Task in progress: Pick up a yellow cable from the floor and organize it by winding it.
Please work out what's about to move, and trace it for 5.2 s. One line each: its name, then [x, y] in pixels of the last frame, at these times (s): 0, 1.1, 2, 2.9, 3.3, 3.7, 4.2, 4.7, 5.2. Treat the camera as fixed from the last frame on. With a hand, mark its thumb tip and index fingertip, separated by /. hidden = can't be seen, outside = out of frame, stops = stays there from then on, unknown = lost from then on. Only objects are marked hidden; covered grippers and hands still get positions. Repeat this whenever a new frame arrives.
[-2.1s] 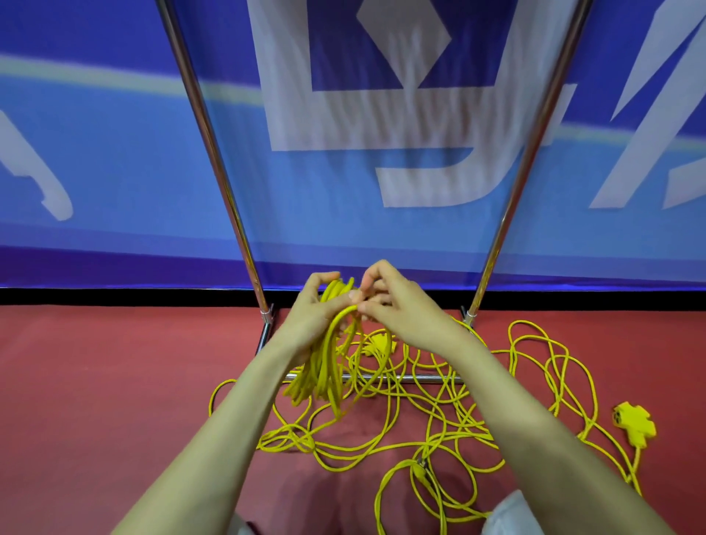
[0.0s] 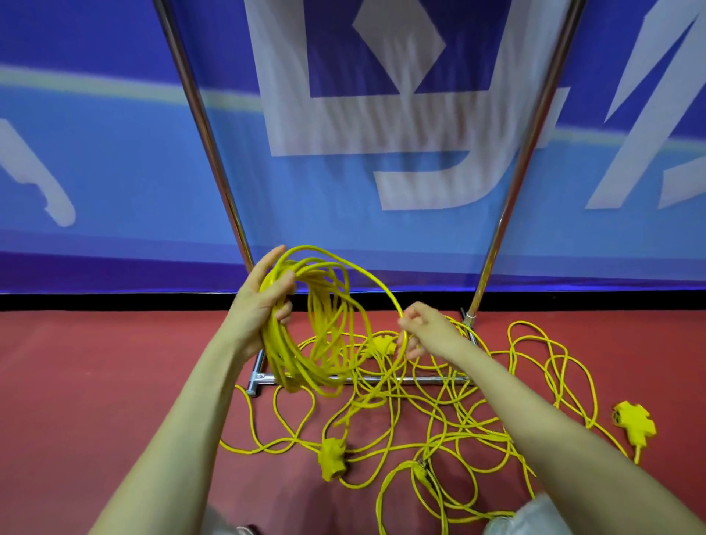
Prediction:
yellow extension cable: [312, 325] [357, 365] [304, 350] [342, 373] [316, 349] [338, 348] [340, 341] [321, 353] [328, 356]
left hand: [292, 273]/[289, 248] [369, 310]/[350, 291] [313, 295]/[296, 282] [370, 322]/[375, 319] [332, 293]/[336, 294] [352, 294]/[354, 291] [334, 282]/[335, 275] [322, 289]/[325, 285] [344, 300]/[345, 294]
right hand: [399, 320]/[404, 322] [378, 370]/[379, 331] [386, 320]/[389, 319] [391, 325]/[399, 316] [386, 323]/[391, 348] [388, 369]/[392, 342] [375, 350]/[379, 315] [373, 324]/[377, 298] [409, 327]/[399, 307]

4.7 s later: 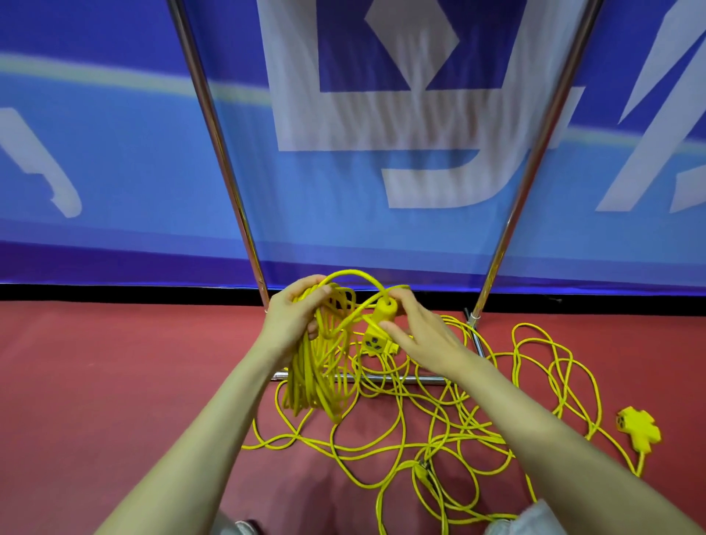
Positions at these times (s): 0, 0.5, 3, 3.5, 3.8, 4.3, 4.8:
yellow extension cable: [325, 351] [333, 354] [316, 296] [309, 322] [343, 347] [358, 368] [347, 363]
left hand: [328, 286]/[332, 282] [350, 297]/[352, 292] [252, 238]/[256, 230] [291, 254]/[277, 248] [322, 264]/[320, 270] [373, 289]/[375, 288] [365, 289]/[367, 290]
right hand: [379, 323]/[383, 297] [414, 327]/[405, 306] [426, 350]/[424, 344] [366, 356]/[335, 343] [361, 343]/[383, 320] [365, 324]/[379, 302] [375, 319]/[383, 300]

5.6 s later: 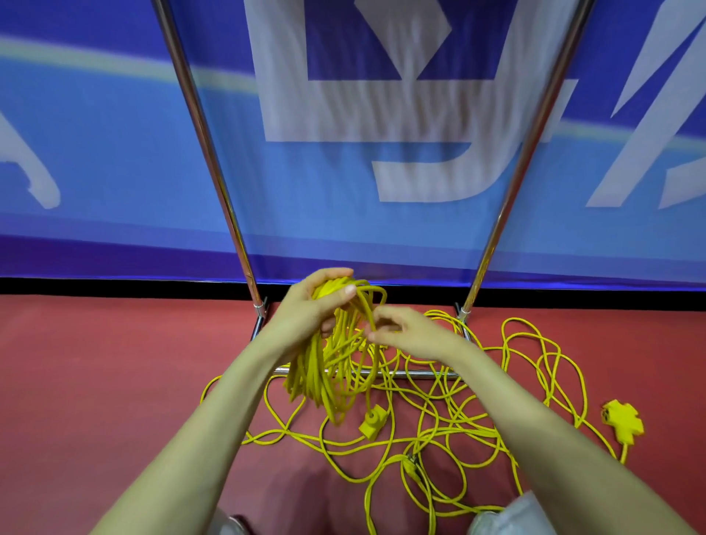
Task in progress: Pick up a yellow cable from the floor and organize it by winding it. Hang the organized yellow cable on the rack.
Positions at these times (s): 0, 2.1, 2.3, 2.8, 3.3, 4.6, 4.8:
yellow extension cable: [331, 353] [357, 328] [375, 335] [392, 368] [380, 370] [353, 315] [355, 299]
left hand: [353, 288]/[355, 272] [281, 269]/[307, 272] [294, 302]/[319, 311] [364, 344]/[363, 308] [364, 336]/[366, 292] [343, 228]/[340, 199] [327, 243]/[341, 197]
right hand: [366, 338]/[367, 334] [390, 297]/[390, 266] [393, 299]/[395, 265] [394, 331]/[382, 296] [387, 324]/[379, 285] [379, 252]/[379, 193] [382, 224]/[378, 151]

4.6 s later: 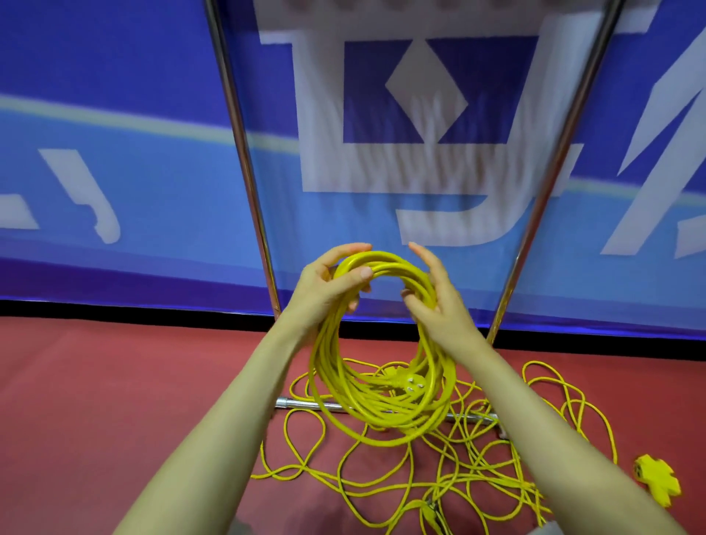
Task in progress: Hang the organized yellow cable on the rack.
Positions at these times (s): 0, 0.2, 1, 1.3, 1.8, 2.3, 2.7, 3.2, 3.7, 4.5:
yellow extension cable: [383, 351] [387, 337] [370, 220] [332, 130] outside [300, 7] [300, 15] [304, 12] [305, 21] [303, 23]
left hand: [377, 275]/[373, 249] [365, 288]/[375, 249] [308, 150]/[298, 113] [269, 45]/outside outside outside outside outside outside outside
right hand: [405, 295]/[407, 244] [411, 272]/[408, 213] [385, 147]/[401, 86] [359, 59]/outside outside outside outside outside outside outside

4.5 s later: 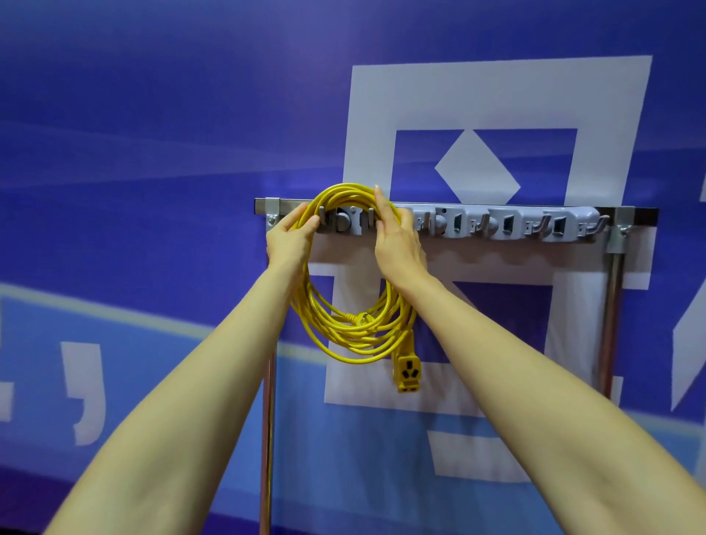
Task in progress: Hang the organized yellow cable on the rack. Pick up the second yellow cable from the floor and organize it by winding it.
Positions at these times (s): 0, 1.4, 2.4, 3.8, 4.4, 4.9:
yellow extension cable: [353, 276] [360, 273] [364, 277] hidden hidden [388, 389]
left hand: [316, 218]/[305, 206] [305, 227]/[298, 202] [380, 334]/[360, 295] outside outside outside
right hand: [382, 220]/[380, 185] [388, 231]/[380, 215] [465, 324]/[456, 270] outside outside outside

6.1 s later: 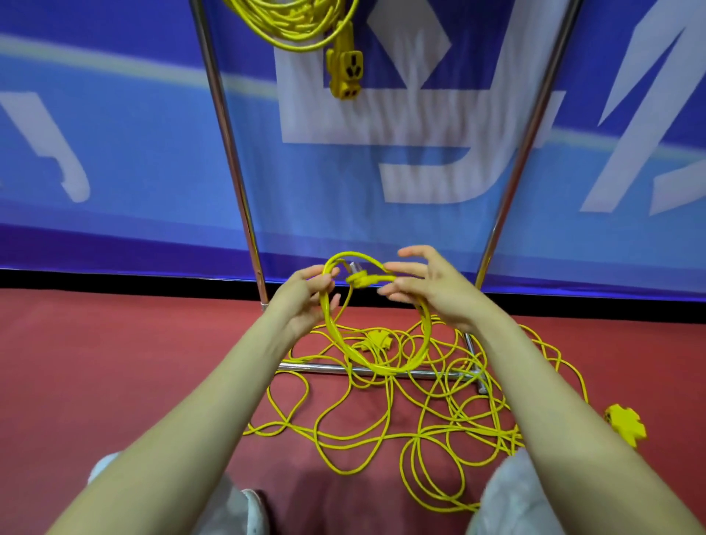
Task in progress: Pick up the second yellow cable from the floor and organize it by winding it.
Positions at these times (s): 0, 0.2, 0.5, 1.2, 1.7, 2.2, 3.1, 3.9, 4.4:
yellow extension cable: [375, 325] [386, 331] [390, 336] [384, 308] [377, 326] [378, 321] [354, 310] [368, 275] [363, 280]
left hand: [332, 281]/[332, 267] [346, 276]/[343, 264] [350, 278]/[346, 266] [336, 282]/[340, 252] [334, 290]/[327, 289] [330, 263]/[321, 273] [300, 255]/[307, 266] [330, 235]/[321, 255] [344, 265]/[335, 268]
right hand: [393, 282]/[397, 258] [411, 283]/[428, 266] [421, 322]/[409, 307] [451, 264]/[453, 255] [429, 256]/[433, 250] [426, 255]/[427, 254] [368, 325]/[378, 299] [406, 270]/[411, 273] [437, 263]/[441, 267]

